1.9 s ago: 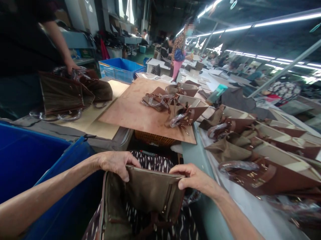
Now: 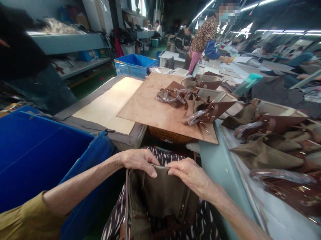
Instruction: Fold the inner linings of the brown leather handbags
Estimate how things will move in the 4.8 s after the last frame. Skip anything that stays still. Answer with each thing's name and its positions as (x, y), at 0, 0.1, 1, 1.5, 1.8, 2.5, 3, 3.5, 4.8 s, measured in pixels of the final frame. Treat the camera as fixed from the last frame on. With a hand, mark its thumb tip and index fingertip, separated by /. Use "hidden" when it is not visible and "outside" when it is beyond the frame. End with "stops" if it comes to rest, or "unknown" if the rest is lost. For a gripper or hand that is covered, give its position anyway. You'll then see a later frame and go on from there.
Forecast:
brown leather handbag with olive lining: (159, 204) (158, 203) (159, 200) (159, 200) (155, 198) (152, 198) (153, 210) (140, 189) (138, 184)
left hand: (156, 179)/(161, 178) (156, 178)/(159, 177) (141, 169)/(147, 175) (143, 170)/(148, 177) (145, 169)/(153, 175) (140, 169)/(141, 174) (142, 179)/(148, 160) (110, 171)/(125, 164) (143, 155)/(147, 156)
right hand: (168, 171)/(175, 182) (162, 168)/(167, 179) (165, 168)/(169, 178) (160, 167)/(168, 175) (161, 167)/(160, 162) (153, 168)/(158, 176) (152, 166)/(145, 166) (154, 158)/(154, 161) (150, 156)/(153, 162)

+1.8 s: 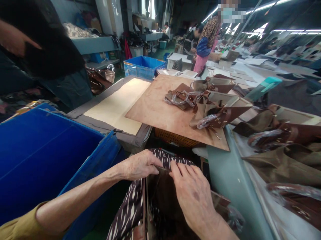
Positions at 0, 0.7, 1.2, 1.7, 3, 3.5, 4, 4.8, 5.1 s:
brown leather handbag with olive lining: (166, 203) (162, 204) (165, 217) (151, 193) (148, 187) (148, 188) (147, 191) stops
left hand: (155, 173)/(163, 180) (150, 172)/(150, 177) (154, 183)/(159, 164) (122, 172)/(135, 166) (153, 158)/(157, 159) (154, 159)/(156, 163) (149, 165)/(151, 163) (135, 163)/(138, 166) (137, 165)/(140, 166)
right hand: (171, 172)/(170, 166) (163, 172)/(168, 181) (162, 170)/(155, 170) (165, 162)/(165, 165) (161, 159)/(163, 166) (161, 159)/(162, 167) (159, 161)/(157, 168) (155, 159)/(154, 166) (154, 158)/(156, 166)

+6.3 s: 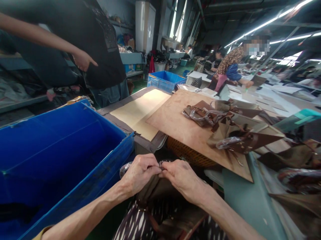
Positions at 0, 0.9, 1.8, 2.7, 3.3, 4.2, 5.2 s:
brown leather handbag with olive lining: (168, 203) (189, 182) (157, 205) (158, 198) (161, 201) (159, 204) (158, 198)
left hand: (159, 168)/(160, 177) (168, 182)/(172, 163) (143, 176)/(152, 179) (160, 173)/(161, 174) (161, 178)/(166, 183) (169, 187)/(167, 192) (150, 165)/(151, 170)
right hand: (162, 174)/(166, 180) (225, 172)/(221, 161) (186, 189)/(181, 175) (181, 187)/(176, 185) (182, 178)/(177, 177) (175, 181)/(172, 185) (174, 178)/(175, 188)

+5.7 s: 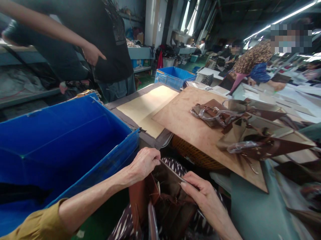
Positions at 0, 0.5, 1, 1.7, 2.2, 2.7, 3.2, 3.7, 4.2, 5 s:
brown leather handbag with olive lining: (161, 200) (162, 202) (179, 214) (179, 213) (177, 214) (177, 214) (178, 218) (191, 224) (194, 231) (195, 235)
left hand: (158, 162)/(156, 165) (160, 162)/(158, 165) (171, 173)/(168, 177) (173, 171)/(176, 174) (173, 172)/(177, 177) (173, 173)/(177, 177) (165, 181)/(177, 165) (170, 180)/(181, 183) (183, 182)/(180, 191) (176, 182)/(184, 178)
right hand: (182, 182)/(181, 194) (186, 183)/(184, 194) (208, 189)/(204, 198) (209, 189)/(201, 188) (197, 187)/(196, 190) (193, 183)/(194, 189) (184, 178)/(184, 183) (202, 186)/(201, 195) (204, 189)/(204, 198) (186, 182)/(181, 185)

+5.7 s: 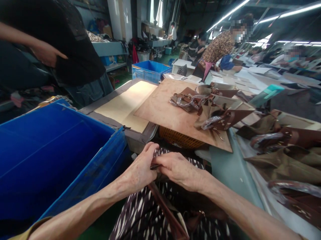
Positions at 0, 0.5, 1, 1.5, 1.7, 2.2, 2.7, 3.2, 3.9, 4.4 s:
brown leather handbag with olive lining: (180, 207) (178, 207) (184, 180) (170, 178) (161, 189) (163, 187) (162, 185) (161, 187) (163, 187) (165, 188)
left hand: (153, 172)/(163, 149) (153, 172)/(161, 148) (179, 178)/(170, 147) (144, 160)/(158, 154) (137, 166)/(147, 163) (145, 157)/(151, 154) (148, 154)/(151, 154) (153, 160)/(154, 164) (154, 154)/(154, 157) (157, 154)/(155, 157)
right hand: (162, 167)/(153, 170) (160, 170)/(154, 172) (197, 139)/(191, 141) (191, 154)/(186, 158) (181, 166)/(177, 171) (180, 165)/(174, 164) (178, 161)/(175, 165) (177, 161)/(177, 167) (177, 164)/(175, 166) (179, 165)/(176, 165)

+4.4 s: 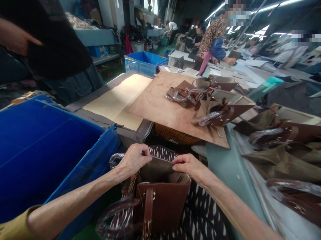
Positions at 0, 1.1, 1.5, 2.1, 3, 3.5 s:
left hand: (150, 157)/(148, 160) (149, 159)/(148, 163) (149, 160)/(148, 164) (148, 160)/(147, 164) (150, 163)/(152, 165) (142, 165)/(141, 169)
right hand: (174, 169)/(171, 168) (171, 166)/(174, 171) (170, 164)/(175, 173) (169, 162)/(177, 171) (156, 167)/(157, 175) (153, 167)/(157, 177)

